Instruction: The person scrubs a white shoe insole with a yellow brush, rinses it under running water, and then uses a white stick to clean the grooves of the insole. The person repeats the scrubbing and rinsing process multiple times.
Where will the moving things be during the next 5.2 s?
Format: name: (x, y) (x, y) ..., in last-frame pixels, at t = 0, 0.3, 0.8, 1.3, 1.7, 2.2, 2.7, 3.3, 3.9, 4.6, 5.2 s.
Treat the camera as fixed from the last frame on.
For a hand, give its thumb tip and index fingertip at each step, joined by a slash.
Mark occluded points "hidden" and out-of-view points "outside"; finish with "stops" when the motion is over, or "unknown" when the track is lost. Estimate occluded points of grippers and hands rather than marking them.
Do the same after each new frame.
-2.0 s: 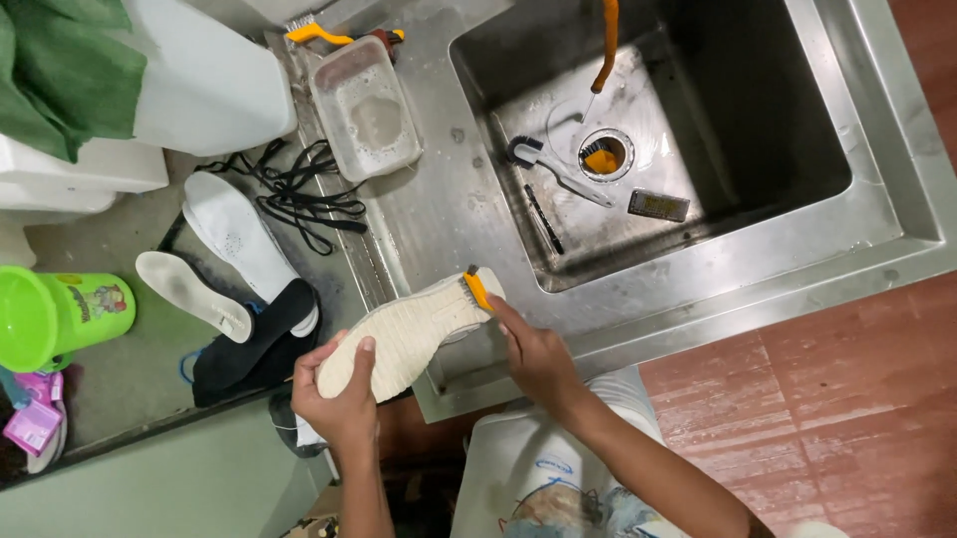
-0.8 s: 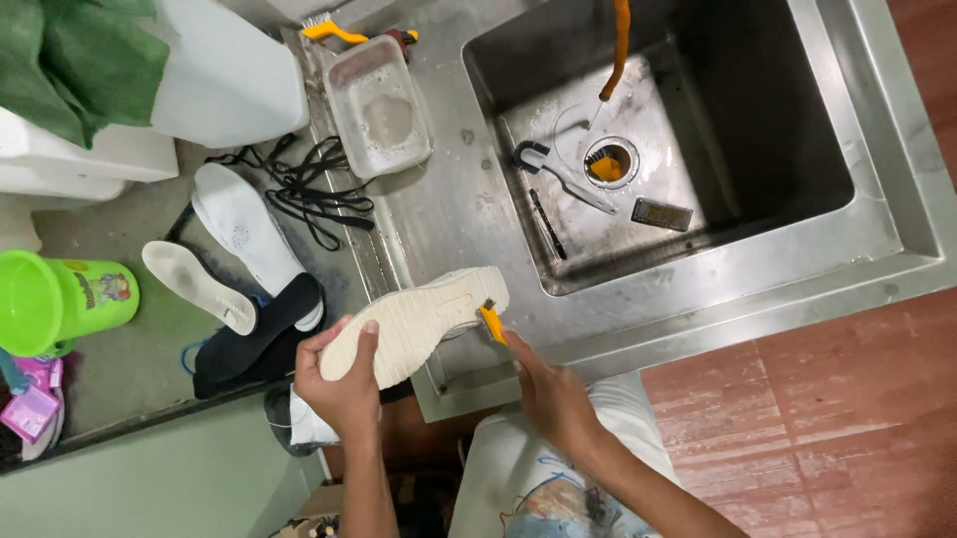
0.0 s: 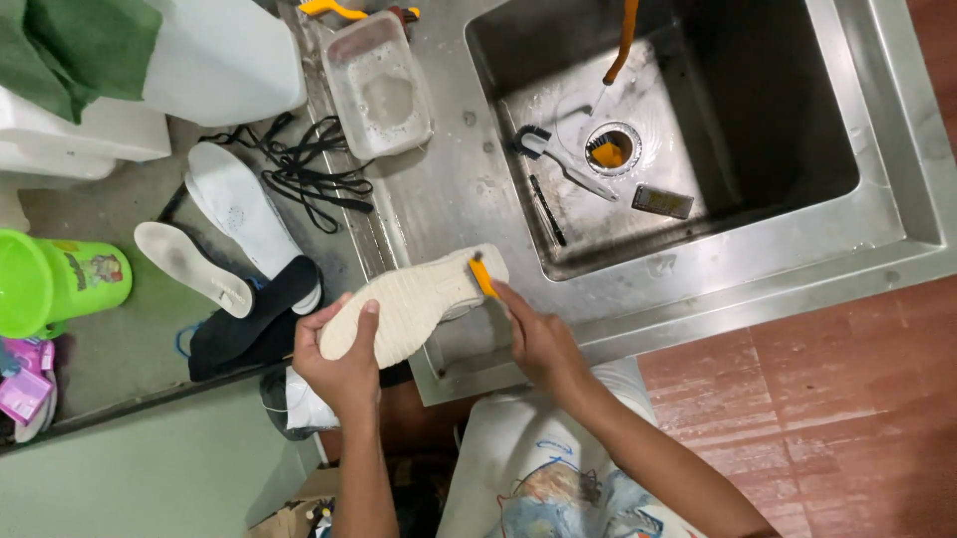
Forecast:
white shoe with cream sole: (410, 303) (410, 303) (414, 308) (413, 307) (415, 306) (416, 311) (425, 318) (426, 316) (425, 315) (422, 316) (413, 305)
yellow scrub brush: (486, 282) (497, 312) (506, 312) (496, 309) (501, 313) (494, 306) (496, 308) (501, 284) (482, 306) (503, 290) (544, 286)
left hand: (375, 300)/(342, 307) (368, 300)/(336, 307) (372, 314)/(344, 329) (371, 316)/(346, 330) (376, 314)/(351, 325) (378, 316)/(353, 330) (387, 325)/(363, 341) (389, 329)/(366, 345) (380, 335)/(362, 345) (375, 333)/(357, 342) (363, 321)/(340, 332)
right hand: (511, 317)/(492, 283) (526, 344)/(505, 313) (514, 339)/(511, 316) (506, 342)/(504, 315) (512, 347)/(510, 317) (508, 338)/(505, 309) (511, 340)/(508, 309) (512, 315)/(511, 289) (501, 338)/(491, 303) (518, 321)/(512, 286) (549, 315)/(546, 290)

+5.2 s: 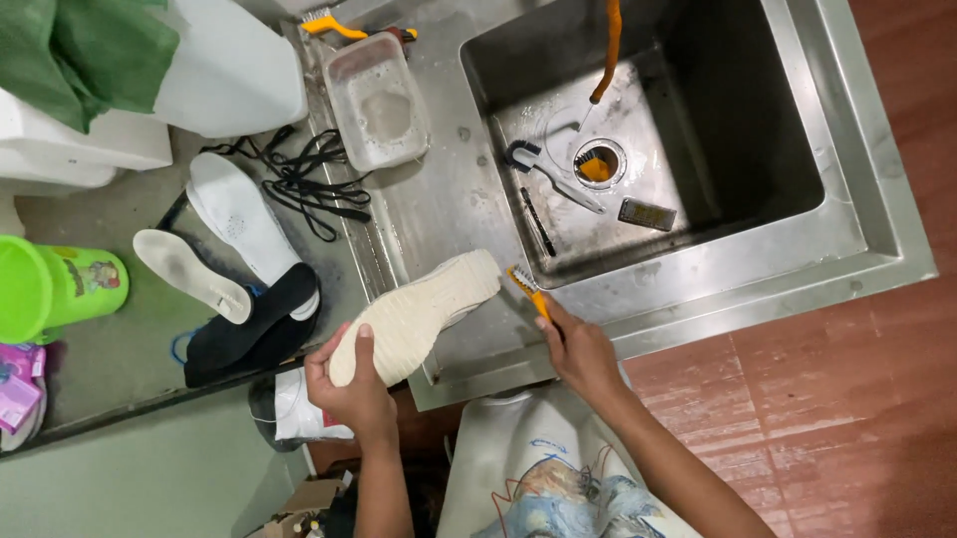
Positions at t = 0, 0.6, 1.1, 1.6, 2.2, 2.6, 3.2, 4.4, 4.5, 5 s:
white shoe with cream sole: (413, 315) (423, 319) (417, 302) (418, 297) (415, 299) stops
yellow scrub brush: (537, 299) (505, 301) (487, 254) (489, 243) (506, 266) (506, 262) (514, 273) (504, 257) (490, 241) (496, 251)
left hand: (365, 330)/(342, 342) (376, 331)/(357, 327) (378, 309)/(358, 312) (378, 306)/(353, 308) (363, 305)/(349, 305) (359, 309)/(345, 306) (355, 309)/(341, 307) (366, 302)/(353, 299) (367, 301)/(353, 298) (360, 296)/(348, 295)
right hand: (542, 326)/(539, 302) (536, 319)/(510, 296) (524, 285)/(496, 260) (523, 278)/(494, 248) (529, 285)/(508, 261) (531, 281)/(507, 260) (537, 283)/(516, 273) (528, 276)/(507, 253) (521, 264)/(499, 240) (523, 275)/(505, 251)

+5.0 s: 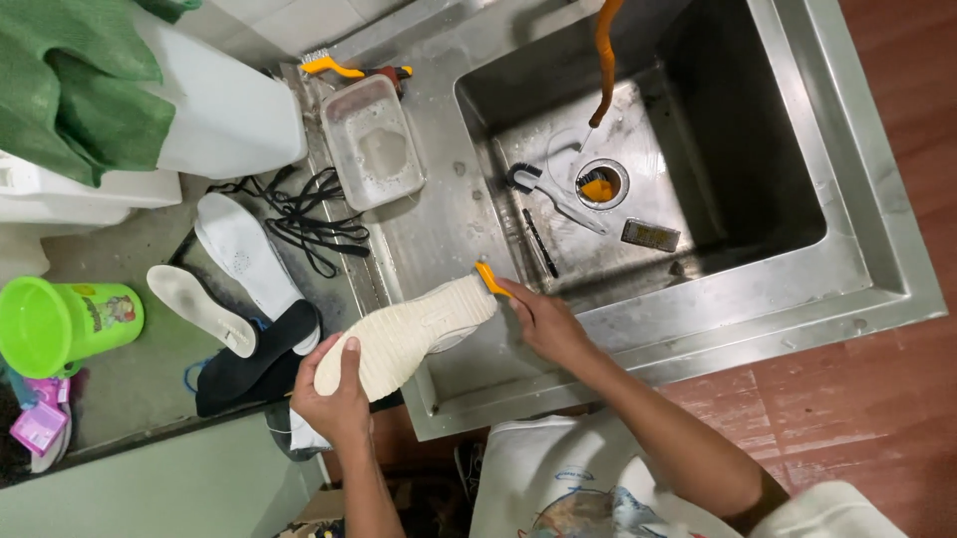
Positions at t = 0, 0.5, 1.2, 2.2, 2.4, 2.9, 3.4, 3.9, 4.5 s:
yellow scrub brush: (492, 282) (506, 319) (482, 270) (500, 327) (477, 279) (474, 286) (486, 320) (480, 309) (464, 297)
right hand: (519, 307)/(501, 282) (529, 339)/(509, 312) (508, 302)/(492, 272) (525, 348)/(501, 320) (507, 310)/(483, 283) (502, 324)/(476, 293) (515, 350)/(489, 319) (509, 343)/(484, 312) (498, 337)/(473, 303)

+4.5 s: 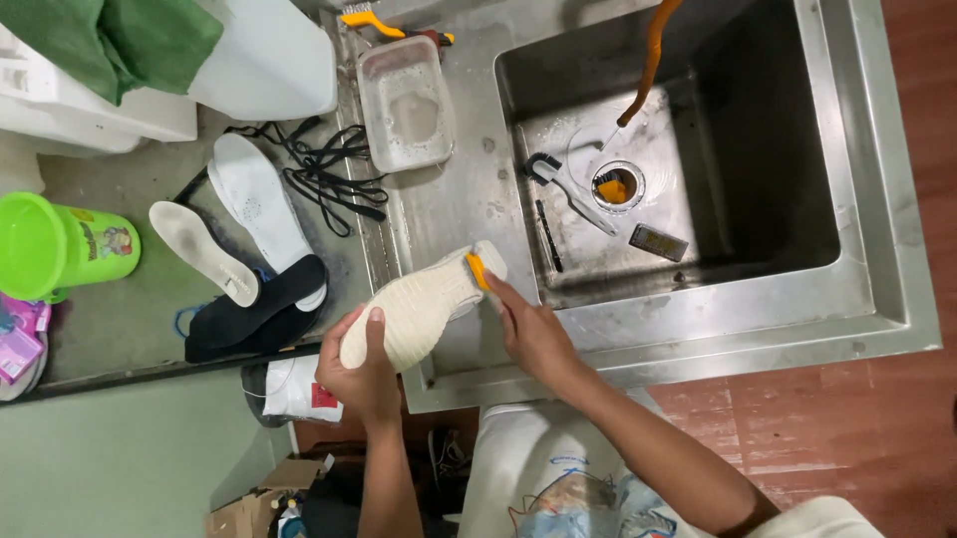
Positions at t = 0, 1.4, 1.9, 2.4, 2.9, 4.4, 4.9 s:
white shoe with cream sole: (422, 305) (429, 294) (423, 293) (427, 312) hidden (444, 288) (436, 316)
yellow scrub brush: (480, 275) (478, 329) (530, 337) (530, 337) (530, 337) hidden hidden
white cleaning stick: hidden hidden hidden hidden hidden (605, 369) (710, 284)
left hand: (377, 310)/(360, 312) (397, 317)/(387, 316) (389, 304)/(345, 300) (387, 334)/(342, 345) unknown
right hand: (508, 320)/(486, 282) (511, 363)/(488, 335) (556, 296)/(551, 276) (554, 246)/(553, 245) (554, 243)/(553, 251) (585, 394)/(578, 319) (695, 275)/(699, 245)

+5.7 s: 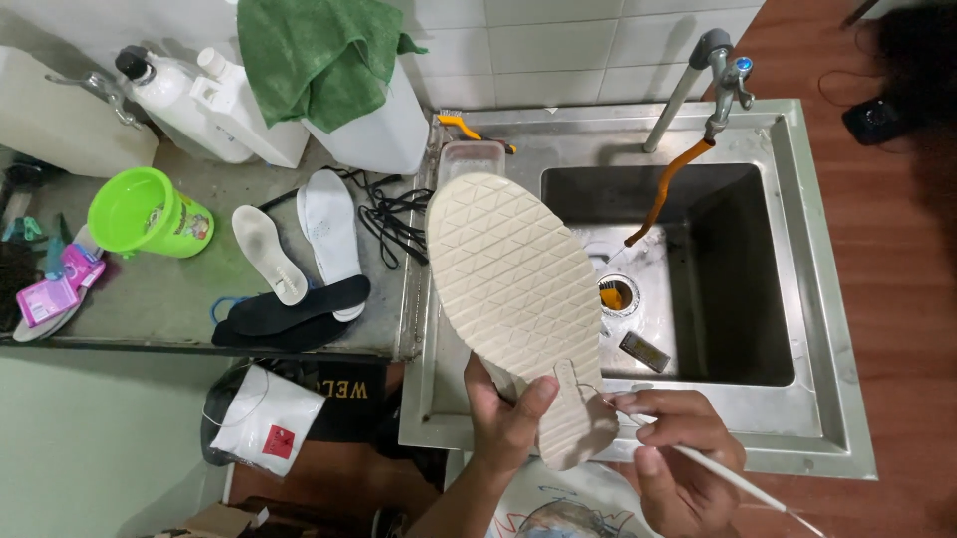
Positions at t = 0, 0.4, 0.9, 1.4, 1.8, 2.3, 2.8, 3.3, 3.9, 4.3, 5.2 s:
white shoe with cream sole: (520, 311) (509, 317) (486, 324) (477, 325) (475, 330) (466, 336) (483, 333) (476, 337) (488, 342) (490, 337) (515, 338)
white cleaning stick: (718, 469) (719, 499) (682, 510) (683, 513) (678, 519) (660, 537) (671, 510) (662, 519) (661, 533) (662, 518) (708, 500)
left hand: (548, 381)/(521, 317) (545, 385)/(509, 339) (533, 400)/(497, 360) (524, 410)/(484, 375) (521, 413)/(483, 380) (511, 415)/(473, 379) (524, 402)/(497, 368) (509, 411)/(495, 380) (493, 421)/(504, 395) (495, 412)/(512, 408) (506, 407)/(523, 422)
right hand: (645, 442)/(641, 435) (615, 426)/(649, 455) (595, 438)/(631, 486) (600, 442)/(629, 496) (597, 446)/(630, 500) (580, 454)/(604, 501) (603, 433)/(627, 491) (587, 439)/(615, 488) (586, 461)/(621, 518) (587, 440)/(617, 493) (623, 419)/(656, 470)

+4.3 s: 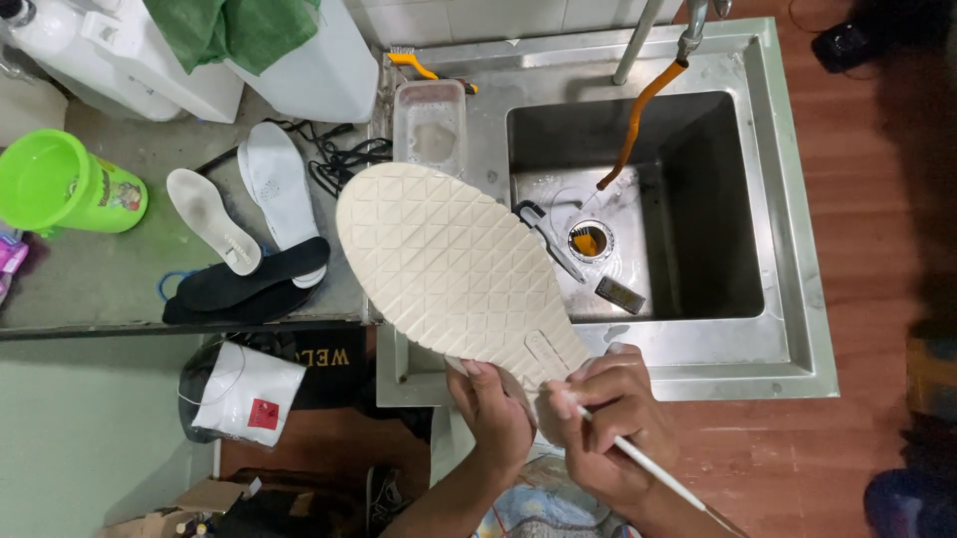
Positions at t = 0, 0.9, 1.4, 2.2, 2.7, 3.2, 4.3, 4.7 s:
white shoe with cream sole: (459, 290) (486, 289) (498, 292) (516, 298) (522, 295) (527, 293) (508, 306) (512, 306)
white cleaning stick: (640, 457) (686, 436) (683, 445) (701, 437) (696, 439) (698, 437) (690, 473) (708, 459)
left hand: (470, 366)/(487, 361) (481, 361)/(500, 374) (484, 356)/(498, 347) (495, 358)/(504, 340) (499, 356)/(495, 327) (506, 354)/(517, 352) (499, 388)/(477, 353) (505, 378)/(501, 357)
right hand: (561, 387)/(593, 437) (598, 362)/(633, 411) (590, 371)/(619, 420) (601, 366)/(635, 418) (606, 366)/(641, 418) (603, 367)/(637, 416) (590, 384)/(630, 441) (608, 387)/(630, 432)

